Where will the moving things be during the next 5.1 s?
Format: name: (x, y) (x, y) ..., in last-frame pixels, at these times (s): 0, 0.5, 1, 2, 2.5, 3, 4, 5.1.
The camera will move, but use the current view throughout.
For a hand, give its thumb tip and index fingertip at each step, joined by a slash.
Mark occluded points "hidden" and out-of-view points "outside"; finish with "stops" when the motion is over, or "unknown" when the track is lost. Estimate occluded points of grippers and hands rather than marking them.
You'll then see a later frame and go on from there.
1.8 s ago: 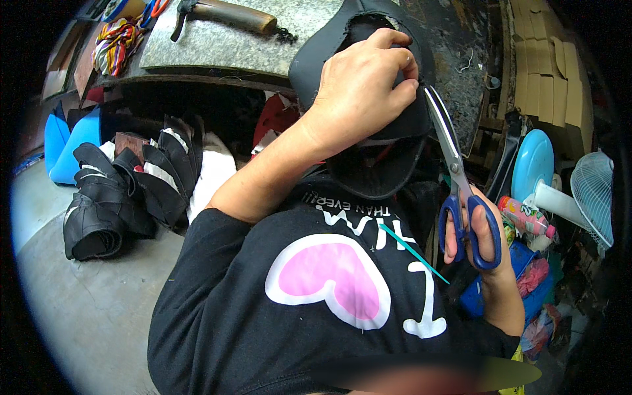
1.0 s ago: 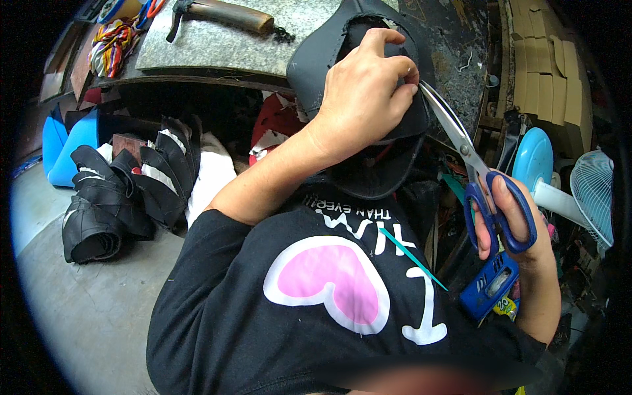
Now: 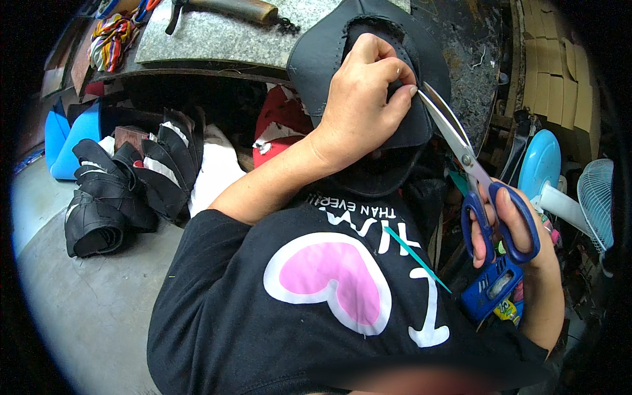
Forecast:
blue-handled scissors: (476, 173) (471, 176) (476, 165) (485, 158) (483, 156) (478, 157) (447, 169) (445, 188)
black shoe upper with white lining: (374, 101) (372, 102) (371, 102) (376, 109) (374, 111) (368, 109) (365, 112) (360, 117)
right hand: (495, 177)/(479, 216) (490, 184)/(471, 218) (499, 174)/(470, 199) (487, 190)/(509, 172) (486, 190)/(511, 171) (483, 192)/(509, 170) (435, 188)/(454, 187) (455, 208)/(436, 215)

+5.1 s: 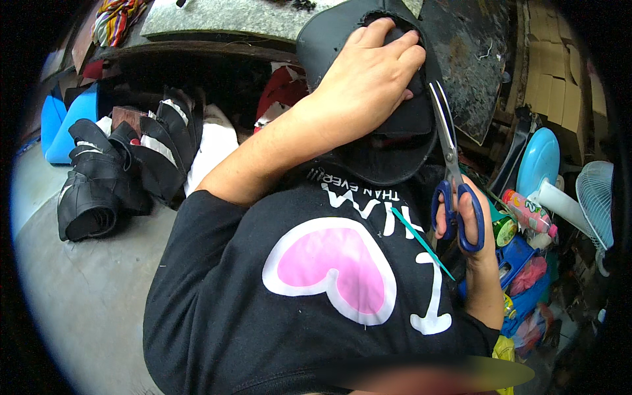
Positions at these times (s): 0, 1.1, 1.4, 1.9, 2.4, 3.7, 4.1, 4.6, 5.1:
blue-handled scissors: (452, 170) (515, 154) (479, 91) (492, 98) (475, 152) (495, 118) (479, 95) (481, 88) (481, 88)
black shoe upper with white lining: (371, 94) (392, 111) (396, 109) (405, 113) (401, 98) (406, 98) (414, 105) (363, 85) (368, 94)
left hand: (407, 86)/(424, 60) (419, 78)/(411, 56) (436, 106)/(435, 69) (437, 96)/(454, 57) (432, 81)/(444, 44) (439, 95)/(442, 76) (455, 83)/(443, 60) (419, 91)/(392, 58) (408, 89)/(383, 71)
right hand: (463, 189)/(442, 198) (504, 202)/(498, 158) (450, 128)/(464, 100) (458, 124)/(466, 104) (465, 175)/(488, 169) (484, 135)/(495, 142) (477, 99)/(469, 64) (383, 102)/(409, 45) (413, 114)/(407, 59)

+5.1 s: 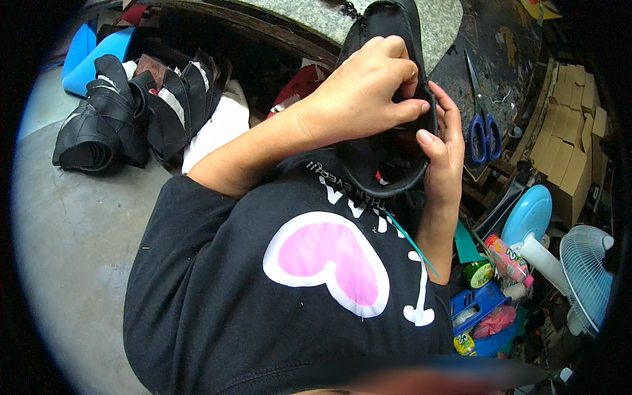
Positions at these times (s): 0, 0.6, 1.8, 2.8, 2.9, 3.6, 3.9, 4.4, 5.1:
black shoe upper with white lining: (385, 104) (393, 108) (400, 107) (407, 114) (406, 114) (414, 109) (422, 101) (415, 83) (403, 104)
left hand: (421, 109)/(403, 87) (418, 96)/(410, 85) (432, 99)/(429, 89) (429, 91)/(428, 80) (428, 89)/(426, 78) (431, 75)/(421, 54) (431, 124)/(440, 77) (437, 163)/(458, 124) (447, 69)/(423, 59)
right hand: (420, 131)/(427, 84) (435, 124)/(425, 97) (443, 102)/(454, 93) (409, 136)/(427, 91) (409, 136)/(426, 90) (478, 123)/(476, 114) (457, 120)/(470, 113) (471, 113)/(476, 99) (469, 109)/(495, 95)

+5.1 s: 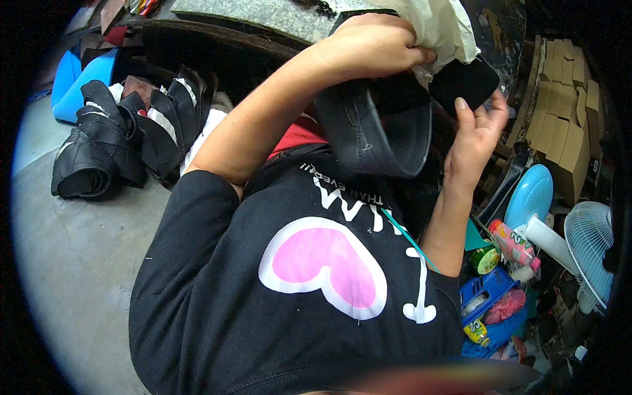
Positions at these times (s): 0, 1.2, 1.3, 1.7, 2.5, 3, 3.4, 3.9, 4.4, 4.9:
blue-handled scissors: (479, 109) (479, 109) (479, 109) (479, 109) (479, 130) (500, 170) (463, 197) (466, 201) (472, 203) (475, 206)
black shoe upper with white lining: (390, 99) (407, 81) (410, 82) (408, 90) (393, 100) stops
left hand: (431, 59)/(406, 51) (421, 74)/(422, 43) (422, 80)/(435, 47) (412, 95)/(474, 61) (413, 102)/(442, 85) (419, 99)/(448, 80) (416, 100)/(444, 79) (416, 101)/(441, 82) stops
right hand: (458, 97)/(483, 80) (458, 73)/(436, 64) (458, 76)/(439, 67) (480, 85)/(437, 60) (472, 124)/(487, 114) (477, 195)/(477, 181) (478, 241)/(444, 222) (481, 239)/(451, 229) (466, 233)/(464, 231) (463, 234)/(470, 232)

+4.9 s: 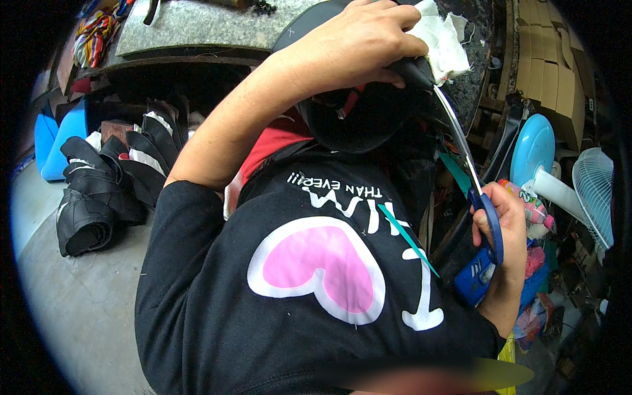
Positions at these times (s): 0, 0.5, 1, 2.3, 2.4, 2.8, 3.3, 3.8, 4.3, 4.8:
blue-handled scissors: (475, 182) (481, 178) (486, 178) (497, 167) (492, 169) (487, 167) (486, 156) (474, 159) (477, 141) (483, 142)
black shoe upper with white lining: (363, 83) (364, 83) (367, 83) (373, 82) (370, 85) (371, 73) (358, 74) (355, 73) (356, 68) (362, 67)
left hand: (391, 76)/(407, 54) (394, 74)/(408, 56) (405, 69)/(411, 56) (404, 73)/(426, 46) (408, 76)/(427, 51) (404, 65)/(422, 50) (396, 63)/(438, 36) (399, 65)/(430, 39) (418, 53)/(423, 30) (415, 55)/(437, 39)
right hand: (466, 213)/(474, 208) (479, 208)/(479, 208) (481, 204)/(487, 207) (506, 214)/(495, 200) (498, 210)/(492, 199) (495, 204)/(483, 193) (484, 187)/(485, 182) (496, 187)/(474, 191) (502, 163)/(473, 169) (497, 170)/(475, 172)

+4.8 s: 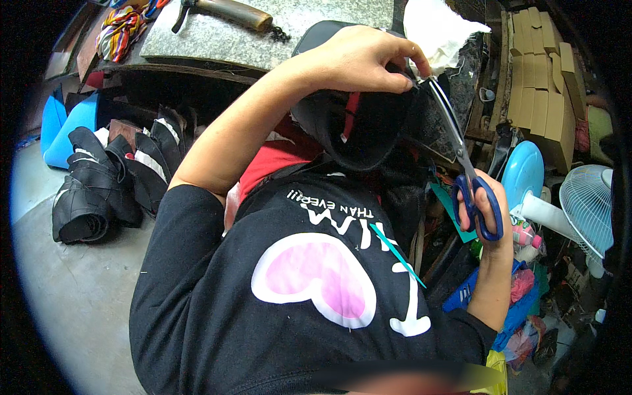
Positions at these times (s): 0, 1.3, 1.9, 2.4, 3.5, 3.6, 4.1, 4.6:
blue-handled scissors: (465, 163) (458, 171) (443, 168) (456, 151) (444, 153) (450, 149) (468, 152) (468, 72)
black shoe upper with white lining: (359, 96) (355, 104) (347, 94) (345, 92) (344, 91) (342, 91) (338, 88) (386, 101)
left hand: (406, 86)/(426, 71) (388, 111)/(418, 93) (391, 92)/(421, 69) (392, 77)/(404, 63) (390, 76)/(404, 63) (389, 76)/(405, 64) (377, 69)/(384, 55) (403, 61)/outside
right hand: (478, 186)/(460, 193) (451, 182)/(465, 199) (432, 187)/(448, 193) (446, 174)/(462, 181) (440, 172)/(456, 179) (447, 165)/(456, 178) (477, 174)/(462, 170) (418, 112)/(443, 78)

